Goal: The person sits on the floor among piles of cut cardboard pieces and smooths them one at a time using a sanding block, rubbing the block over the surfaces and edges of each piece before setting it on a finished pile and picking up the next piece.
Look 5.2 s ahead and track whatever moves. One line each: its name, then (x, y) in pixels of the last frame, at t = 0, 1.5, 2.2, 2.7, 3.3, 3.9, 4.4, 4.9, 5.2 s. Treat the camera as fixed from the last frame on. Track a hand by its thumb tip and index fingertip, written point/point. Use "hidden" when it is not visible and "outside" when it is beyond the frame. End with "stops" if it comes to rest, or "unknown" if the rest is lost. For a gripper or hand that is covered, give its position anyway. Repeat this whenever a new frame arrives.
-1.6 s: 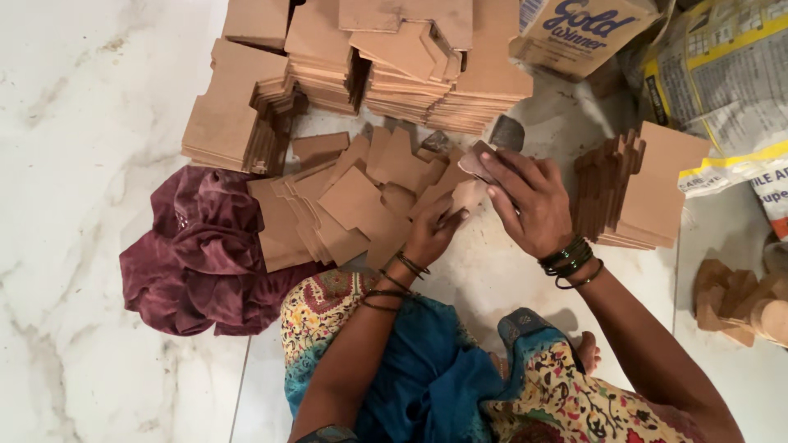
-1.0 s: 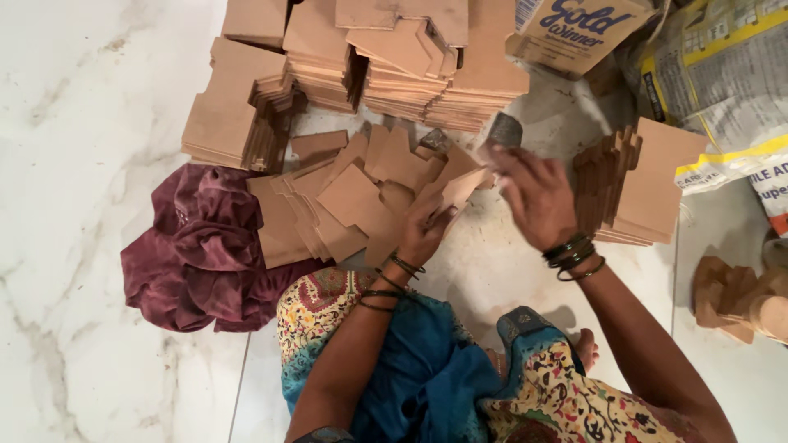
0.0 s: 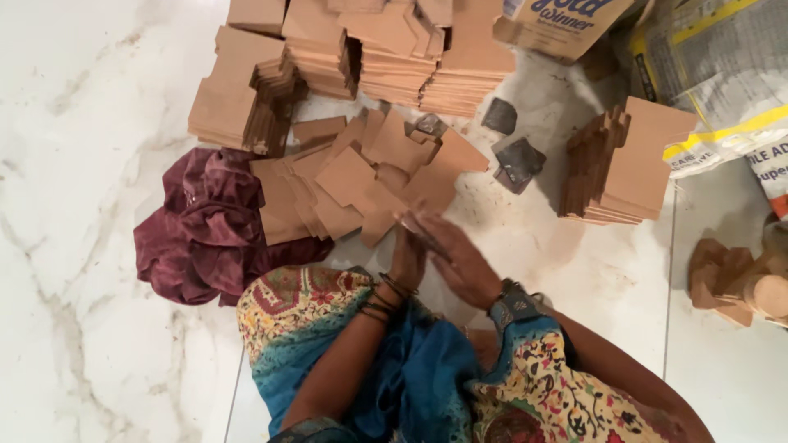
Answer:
folded dark sandpaper block: (421, 233) (610, 146) (509, 156) (425, 209) (416, 200) (418, 195) (428, 162) (412, 212) (443, 171)
notched brown cardboard piece: (409, 226) (660, 143) (648, 158) stops
notched brown cardboard piece: (443, 171) (443, 171) (451, 174) (403, 187) (420, 183) (434, 193) (438, 216) (438, 232) (443, 223)
left hand: (401, 217)/(415, 197) (512, 317)/(524, 301) (442, 185)/(434, 150) (389, 208)/(412, 202) (383, 204)/(433, 194) (387, 206)/(437, 197) (396, 204)/(448, 204) (399, 205)/(450, 204) (448, 236)/(448, 222)
right hand: (430, 255)/(418, 217) (615, 172)/(616, 141) (512, 156)/(512, 132) (440, 227)/(433, 189) (423, 228)/(416, 191) (438, 218)/(420, 186) (440, 196)/(428, 159) (432, 229)/(417, 197) (454, 197)/(452, 155)

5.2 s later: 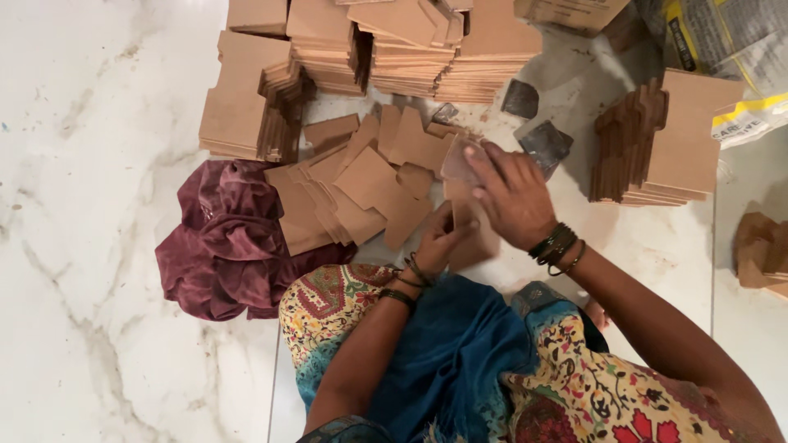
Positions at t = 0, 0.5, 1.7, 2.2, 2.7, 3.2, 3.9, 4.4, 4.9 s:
folded dark sandpaper block: (467, 161) (480, 161) (429, 223) (439, 231) (447, 176) (437, 220) (459, 219) (445, 229) (460, 219)
notched brown cardboard piece: (468, 215) (457, 192) (438, 192) (437, 193) (454, 213) (456, 197) (407, 191) (394, 194) (391, 194)
left hand: (473, 227)/(471, 213) (455, 207)/(452, 189) (395, 191)/(458, 182) (407, 193)/(456, 180) (396, 199)/(457, 194) (394, 196)/(455, 187) (392, 188)/(422, 153) (375, 199)/(407, 164) (371, 196)/(408, 164)
right hand: (480, 188)/(476, 145) (497, 185)/(487, 153) (458, 232)/(430, 216) (464, 250)/(438, 230) (467, 203)/(448, 180) (468, 226)/(443, 217) (468, 251)/(460, 218) (461, 252)/(451, 221) (465, 247)/(463, 210)

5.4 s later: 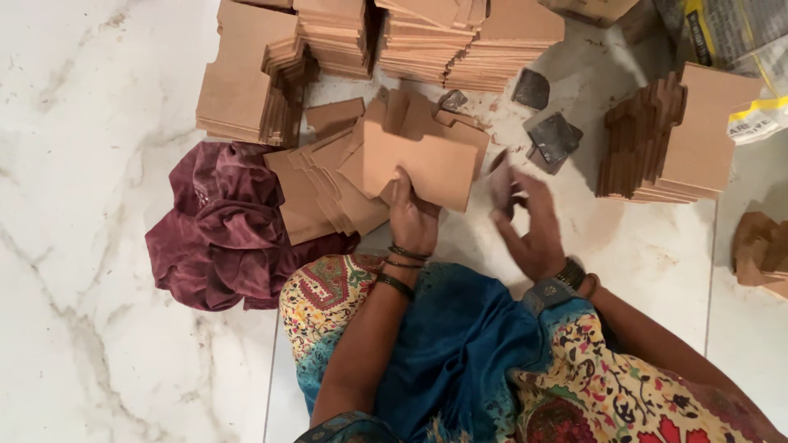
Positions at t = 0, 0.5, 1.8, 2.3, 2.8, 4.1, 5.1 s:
folded dark sandpaper block: (502, 186) (462, 228) (469, 213) (485, 180) (474, 181) (505, 158) (511, 178)
notched brown cardboard piece: (421, 165) (452, 168) (463, 189) (458, 207) (464, 234) (468, 198) (455, 185)
left hand: (398, 173)/(419, 156) (439, 174)/(466, 171) (454, 186)/(461, 196) (454, 186)/(469, 185) (460, 230)/(493, 204) (472, 203)/(467, 165) (463, 192)/(462, 179)
right hand: (495, 215)/(514, 172) (477, 249)/(467, 212) (492, 228)/(479, 202) (504, 207)/(492, 177) (503, 206)/(491, 181) (527, 192)/(514, 168) (518, 203)/(516, 165)

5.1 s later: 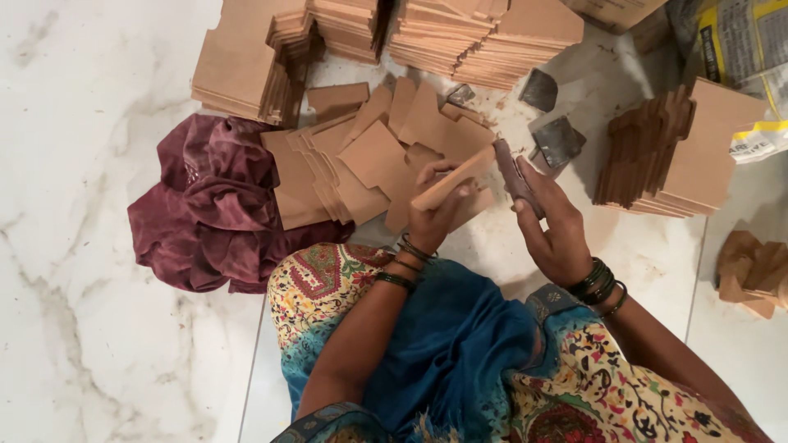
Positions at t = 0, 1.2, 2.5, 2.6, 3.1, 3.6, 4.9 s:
folded dark sandpaper block: (515, 177) (513, 182) (509, 192) (504, 201) (496, 207) (494, 199) (454, 194)
notched brown cardboard piece: (456, 180) (450, 181) (431, 186) (425, 185) (419, 182) (421, 179) (456, 186)
left hand: (463, 188)/(463, 175) (454, 189)/(455, 184) (376, 163)/(418, 148) (371, 164)/(414, 149) (366, 166)/(412, 151) (374, 160)/(411, 144) (422, 175)/(471, 182)
right hand: (519, 203)/(521, 164) (534, 197)/(532, 161) (533, 213)/(532, 184) (529, 218)/(525, 192) (521, 220)/(514, 197) (517, 213)/(511, 188) (464, 220)/(467, 198)

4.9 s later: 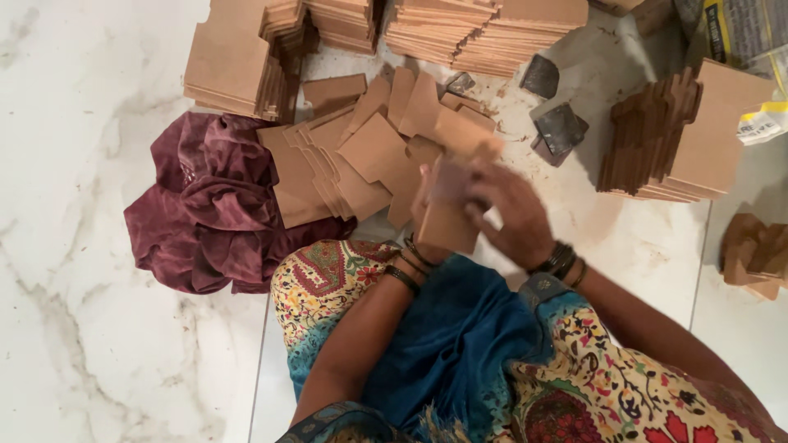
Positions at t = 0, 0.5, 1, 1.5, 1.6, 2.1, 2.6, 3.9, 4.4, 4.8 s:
folded dark sandpaper block: (457, 185) (437, 219) (454, 187) (497, 133) (455, 189) (506, 127) (485, 145) (434, 233) (441, 219) (516, 130)
notched brown cardboard piece: (458, 176) (463, 158) (478, 157) (477, 178) (478, 157) (480, 179) (480, 189) (466, 155) (468, 153) (484, 177)
left hand: (423, 166)/(473, 172) (385, 172)/(466, 168) (388, 176)/(469, 175) (389, 179)/(471, 172) (385, 178)/(467, 175) (391, 178)/(481, 170) (400, 180)/(485, 179) (378, 176)/(473, 163) (388, 178)/(468, 169) (435, 198)/(475, 179)
right hand: (468, 211)/(470, 188) (453, 241)/(453, 209) (470, 216)/(473, 185) (499, 176)/(513, 143) (473, 217)/(475, 186) (511, 165)/(526, 130) (501, 181)/(500, 149) (457, 255)/(448, 227) (465, 233)/(462, 199) (505, 173)/(534, 125)

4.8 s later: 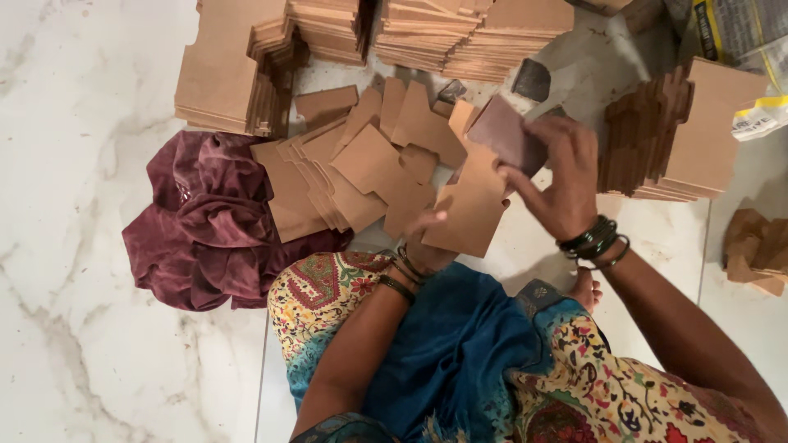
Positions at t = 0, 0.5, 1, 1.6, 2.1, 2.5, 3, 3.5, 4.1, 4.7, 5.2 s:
folded dark sandpaper block: (506, 135) (465, 230) (518, 179) (533, 183) (518, 184) (527, 201) (518, 209) (516, 218) (531, 224) (523, 215) (509, 201)
notched brown cardboard piece: (478, 182) (462, 163) (474, 182) (471, 191) (468, 195) (469, 191) (470, 192) (468, 194) (468, 193) (455, 187) (447, 181)
left hand: (429, 206)/(469, 184) (411, 185)/(451, 178) (462, 197)/(471, 171) (468, 201)/(474, 175) (463, 205)/(471, 175) (464, 201)/(468, 173) (463, 205)/(470, 174) (464, 206)/(472, 177) (461, 204)/(469, 173) (451, 195)/(458, 166) (441, 189)/(450, 166)
right hand: (498, 179)/(524, 130) (477, 250)/(481, 211) (527, 210)/(538, 169) (543, 214)/(558, 171) (523, 212)/(536, 168) (547, 228)/(540, 191) (557, 219)/(527, 198) (559, 220)/(527, 206) (574, 215)/(536, 209) (569, 222)/(530, 206) (546, 223)/(519, 199)

